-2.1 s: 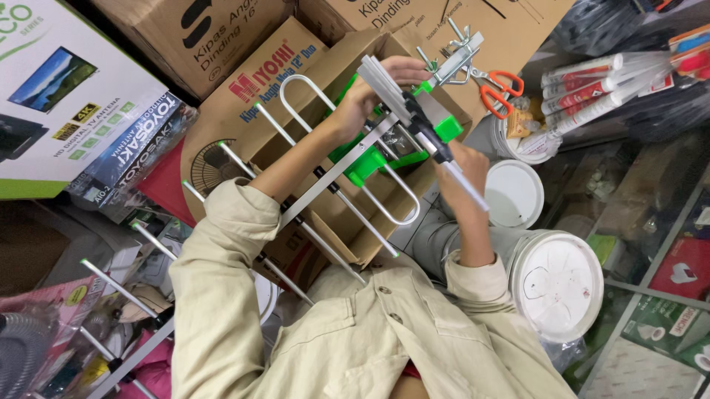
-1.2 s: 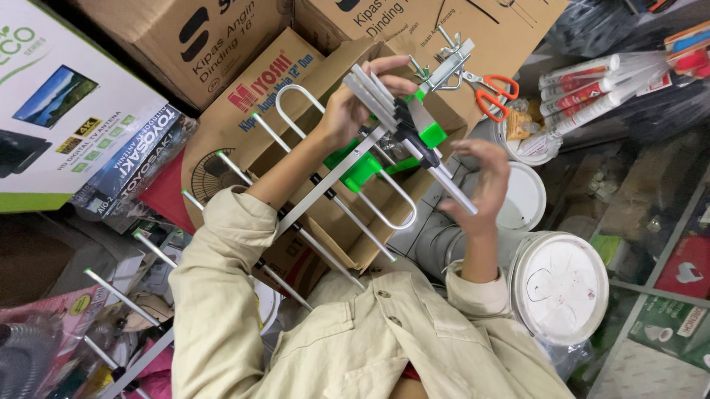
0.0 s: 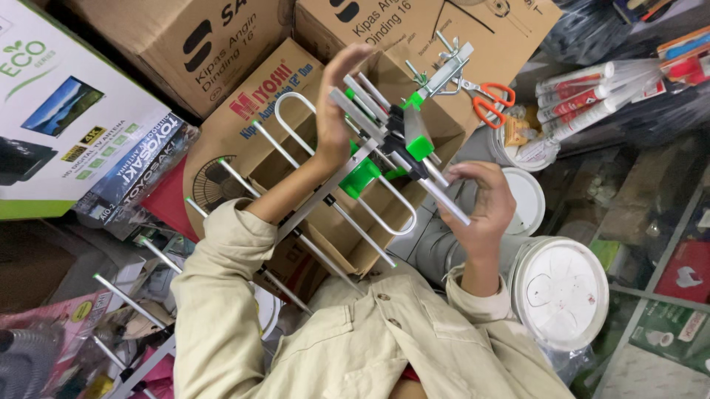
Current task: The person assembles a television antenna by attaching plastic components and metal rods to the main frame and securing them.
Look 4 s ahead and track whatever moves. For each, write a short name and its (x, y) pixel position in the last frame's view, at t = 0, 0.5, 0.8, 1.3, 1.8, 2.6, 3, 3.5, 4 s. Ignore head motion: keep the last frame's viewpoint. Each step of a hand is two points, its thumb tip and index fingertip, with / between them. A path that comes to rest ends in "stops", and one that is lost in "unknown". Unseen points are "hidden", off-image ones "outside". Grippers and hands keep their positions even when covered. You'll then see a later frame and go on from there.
silver TV antenna with green fittings: (353, 166) (355, 168) (357, 167) (356, 163) (357, 153) (349, 156) (349, 154) (348, 152) (343, 155)
left hand: (331, 92)/(355, 52) (350, 128)/(363, 58) (350, 130)/(372, 66) (314, 183)/(319, 88) (331, 152)/(370, 164) (323, 156)/(344, 166) (328, 155)/(346, 165) (339, 163)/(352, 170) (352, 159)/(363, 165)
right hand: (436, 194)/(463, 164) (455, 216)/(453, 177) (463, 214)/(453, 186) (428, 141)/(427, 136) (376, 127)/(374, 125) (345, 108)/(341, 94) (350, 121)/(350, 116) (360, 119)/(354, 106) (421, 128)/(426, 119)

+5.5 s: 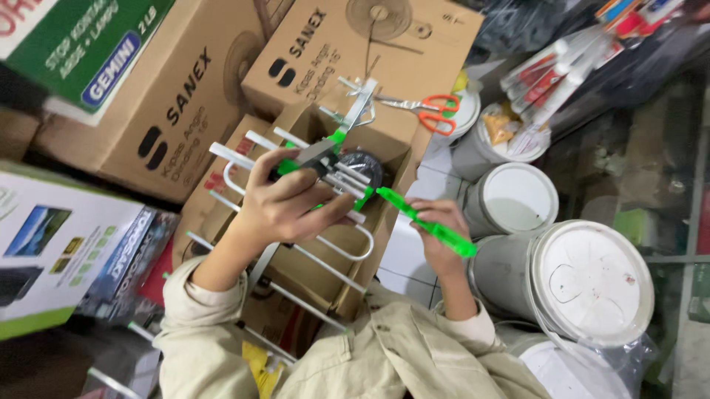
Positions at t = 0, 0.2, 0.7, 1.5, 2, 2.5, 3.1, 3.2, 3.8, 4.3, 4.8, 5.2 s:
long green plastic end bracket: (427, 223) (431, 231) (411, 242) (420, 245) (417, 237) (409, 234) (399, 226) (398, 226) (401, 225) (401, 236) (403, 232) (401, 228)
left hand: (357, 213)/(350, 195) (364, 220)/(355, 204) (374, 220)/(364, 214) (367, 220)/(364, 218) (369, 222)/(364, 217) (369, 223)/(363, 217) (375, 226)/(370, 216) (376, 227)/(371, 217) (373, 224)/(374, 216) (366, 216)/(373, 227) (373, 222)/(374, 224) (409, 293)/(366, 222)
right hand: (411, 218)/(421, 212) (407, 228)/(424, 223) (394, 240)/(406, 235) (398, 241)/(415, 240) (394, 229)/(411, 227) (396, 227)/(400, 220) (386, 219)/(389, 209) (387, 219)/(389, 209) (386, 220)/(387, 206) (370, 227)/(378, 209) (373, 225)/(385, 211) (371, 225)/(379, 206)

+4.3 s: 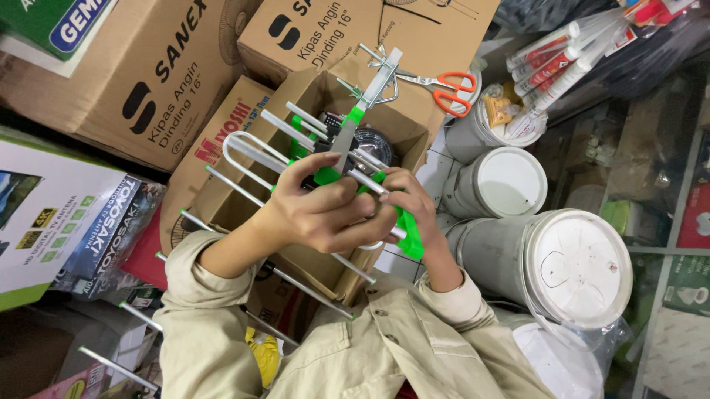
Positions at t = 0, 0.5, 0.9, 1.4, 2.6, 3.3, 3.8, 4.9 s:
long green plastic end bracket: (407, 224) (409, 220) (407, 215) (397, 216) (398, 230) (406, 239) (400, 247) (402, 238)
left hand: (377, 203)/(384, 215) (385, 210)/(386, 212) (420, 285)/(376, 210) (411, 242)/(373, 206) (402, 248)/(391, 233) (427, 264)/(394, 250) (430, 268)/(390, 261) (379, 336)/(388, 275)
right hand: (375, 214)/(385, 195) (377, 211)/(391, 198) (375, 211)/(385, 193) (398, 220)/(382, 197) (405, 235)/(375, 201) (412, 242)/(387, 198) (397, 207)/(376, 170) (400, 228)/(385, 156)

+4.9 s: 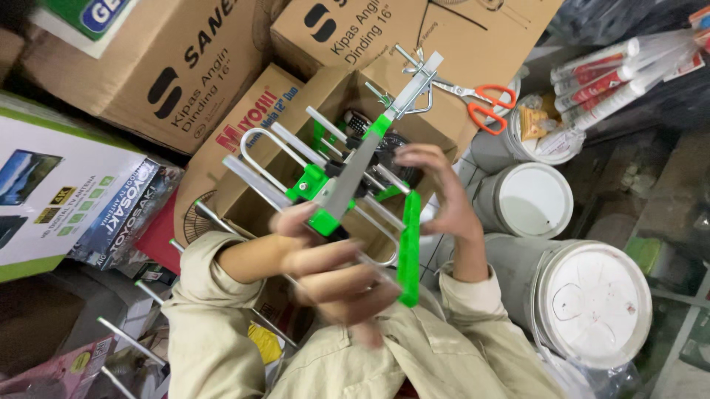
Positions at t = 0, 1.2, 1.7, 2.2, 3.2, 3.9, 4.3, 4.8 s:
silver TV antenna with green fittings: (323, 191) (314, 209) (316, 205) (320, 204) (321, 204) (327, 195) stops
long green plastic end bracket: (409, 247) (421, 248) (429, 244) (429, 242) (430, 245) (432, 228) (433, 223) (440, 229)
left hand: (373, 353)/(390, 291) (315, 51)/(356, 124) (337, 51)/(388, 131) (353, 59)/(373, 154) (293, 111)/(387, 159) (241, 8)/(358, 79) (311, 13)/(386, 65) (338, 26)/(402, 94)
right hand: (408, 237)/(404, 161) (396, 249)/(390, 213) (404, 240)/(398, 209) (404, 236)/(399, 207) (455, 275)/(389, 209) (483, 242)/(438, 167) (497, 178)/(440, 136) (499, 163)/(434, 138)

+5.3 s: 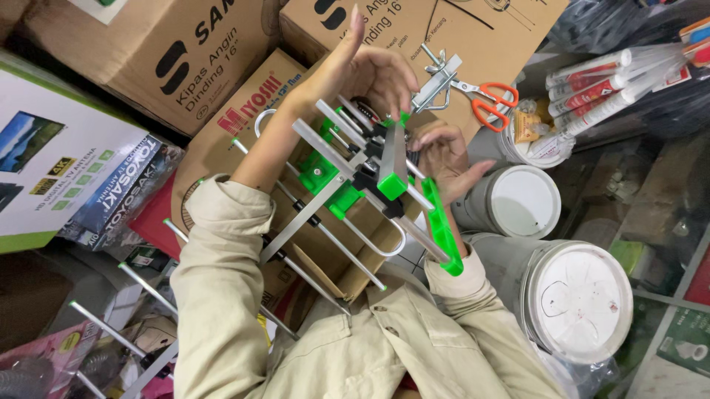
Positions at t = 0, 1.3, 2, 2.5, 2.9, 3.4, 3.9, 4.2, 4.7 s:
long green plastic end bracket: (440, 225) (428, 226) (433, 229) (426, 226) (430, 229) (430, 228) (426, 229) (427, 223) (423, 219)
left hand: (350, 14)/(408, 95) (241, 28)/(363, 98) (307, 103)/(385, 116) (229, 49)/(343, 140) (281, 81)/(367, 159) (283, 57)/(345, 178) (267, 51)/(358, 174) (241, 42)/(356, 143) (282, 11)/(360, 80)
right hand: (499, 163)/(431, 141) (463, 225)/(398, 176) (428, 220)/(399, 180) (453, 276)/(391, 219) (459, 280)/(390, 232) (452, 278)/(397, 238) (443, 267)/(401, 231) (471, 247)/(409, 220) (462, 189)/(396, 168)

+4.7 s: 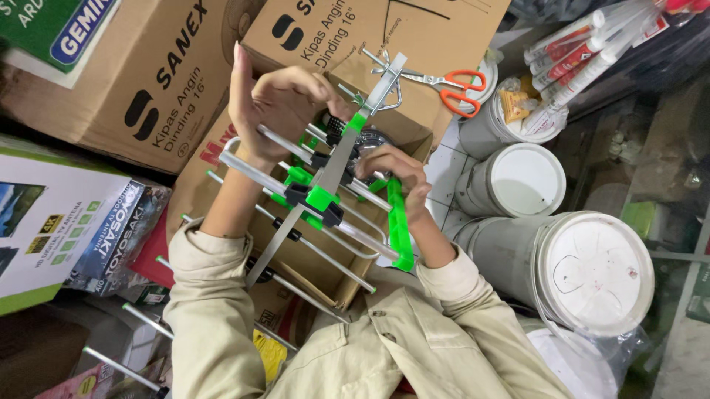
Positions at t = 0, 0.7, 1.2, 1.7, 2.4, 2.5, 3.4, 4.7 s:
silver TV antenna with green fittings: (304, 203) (317, 196) (326, 185) (336, 173) (330, 185) (331, 181) (395, 140) (400, 69)
long green plastic end bracket: (399, 224) (380, 216) (379, 184) (422, 182) (436, 200) (444, 204) (609, 110) (532, 90)
left hand: (226, 52)/(312, 102) (317, 159)/(326, 126) (293, 113)/(341, 88) (354, 127)/(361, 92) (319, 227)/(297, 193) (318, 224)/(296, 189) (374, 186)/(347, 149) (371, 113)/(353, 84)
right hand: (428, 190)/(368, 178) (363, 198)/(373, 197) (394, 185)/(382, 167) (408, 159)/(412, 159) (408, 171)/(419, 174) (410, 165)/(422, 174) (613, 133)/(537, 109) (516, 63)/(495, 63)

